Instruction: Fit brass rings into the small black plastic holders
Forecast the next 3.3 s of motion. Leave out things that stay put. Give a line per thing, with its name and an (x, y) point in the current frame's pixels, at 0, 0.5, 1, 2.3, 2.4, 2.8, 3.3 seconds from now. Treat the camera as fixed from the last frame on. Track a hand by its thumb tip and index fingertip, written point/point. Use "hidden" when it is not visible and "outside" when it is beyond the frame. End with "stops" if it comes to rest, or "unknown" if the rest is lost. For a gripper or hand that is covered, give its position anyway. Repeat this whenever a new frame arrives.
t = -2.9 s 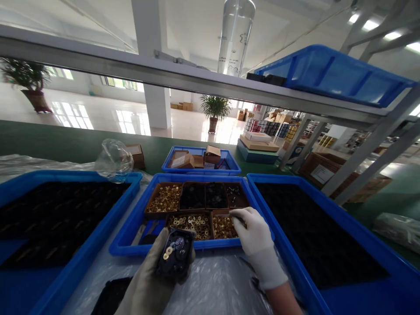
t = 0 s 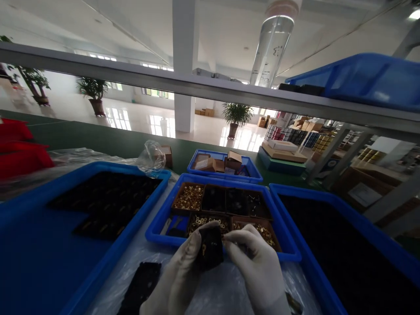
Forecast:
right hand: (227, 240)/(223, 244) (214, 264)/(207, 266) (216, 259)/(210, 262) (225, 256)/(215, 243) (225, 255)/(214, 243) (224, 258)/(212, 251) (228, 251)/(223, 234)

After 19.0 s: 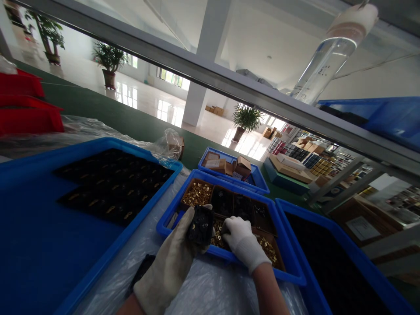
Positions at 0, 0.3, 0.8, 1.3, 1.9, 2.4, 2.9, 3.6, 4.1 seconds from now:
small black plastic holder: (201, 226) (207, 226) (214, 230) (214, 224) (215, 225) (212, 224) (210, 226) (203, 229) (199, 230)
flat brass ring: hidden hidden (228, 224) (222, 226) (216, 228) (210, 230) (205, 229) (200, 228) (196, 227)
left hand: (194, 210)/(203, 212) (199, 211)/(207, 206) (201, 221)/(210, 204) (207, 232)/(209, 206) (209, 233)/(211, 207) (206, 227)/(207, 203) (199, 221)/(206, 206) (193, 221)/(202, 215) (193, 224)/(200, 213)
right hand: (226, 235)/(224, 233) (233, 220)/(231, 221) (231, 230)/(229, 222) (219, 234)/(211, 234) (218, 235)/(215, 236) (218, 232)/(214, 233) (224, 232)/(218, 220) (220, 234)/(211, 221) (217, 233)/(209, 222)

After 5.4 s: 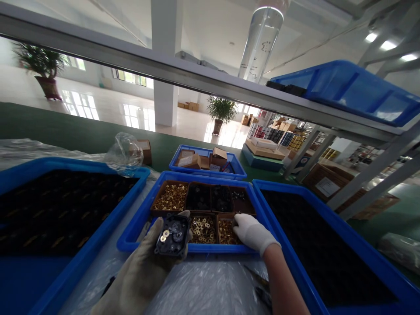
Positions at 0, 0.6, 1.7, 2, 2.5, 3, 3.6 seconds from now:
left hand: (168, 222)/(173, 218) (167, 220)/(171, 217) (161, 227)/(173, 208) (163, 229)/(176, 209) (156, 220)/(168, 207) (160, 218)/(173, 208) (162, 221)/(172, 220)
right hand: (231, 226)/(234, 227) (222, 221)/(217, 218) (177, 249)/(168, 249) (177, 248)/(170, 250) (175, 240)/(164, 243) (182, 236)/(172, 226) (179, 236)/(167, 224)

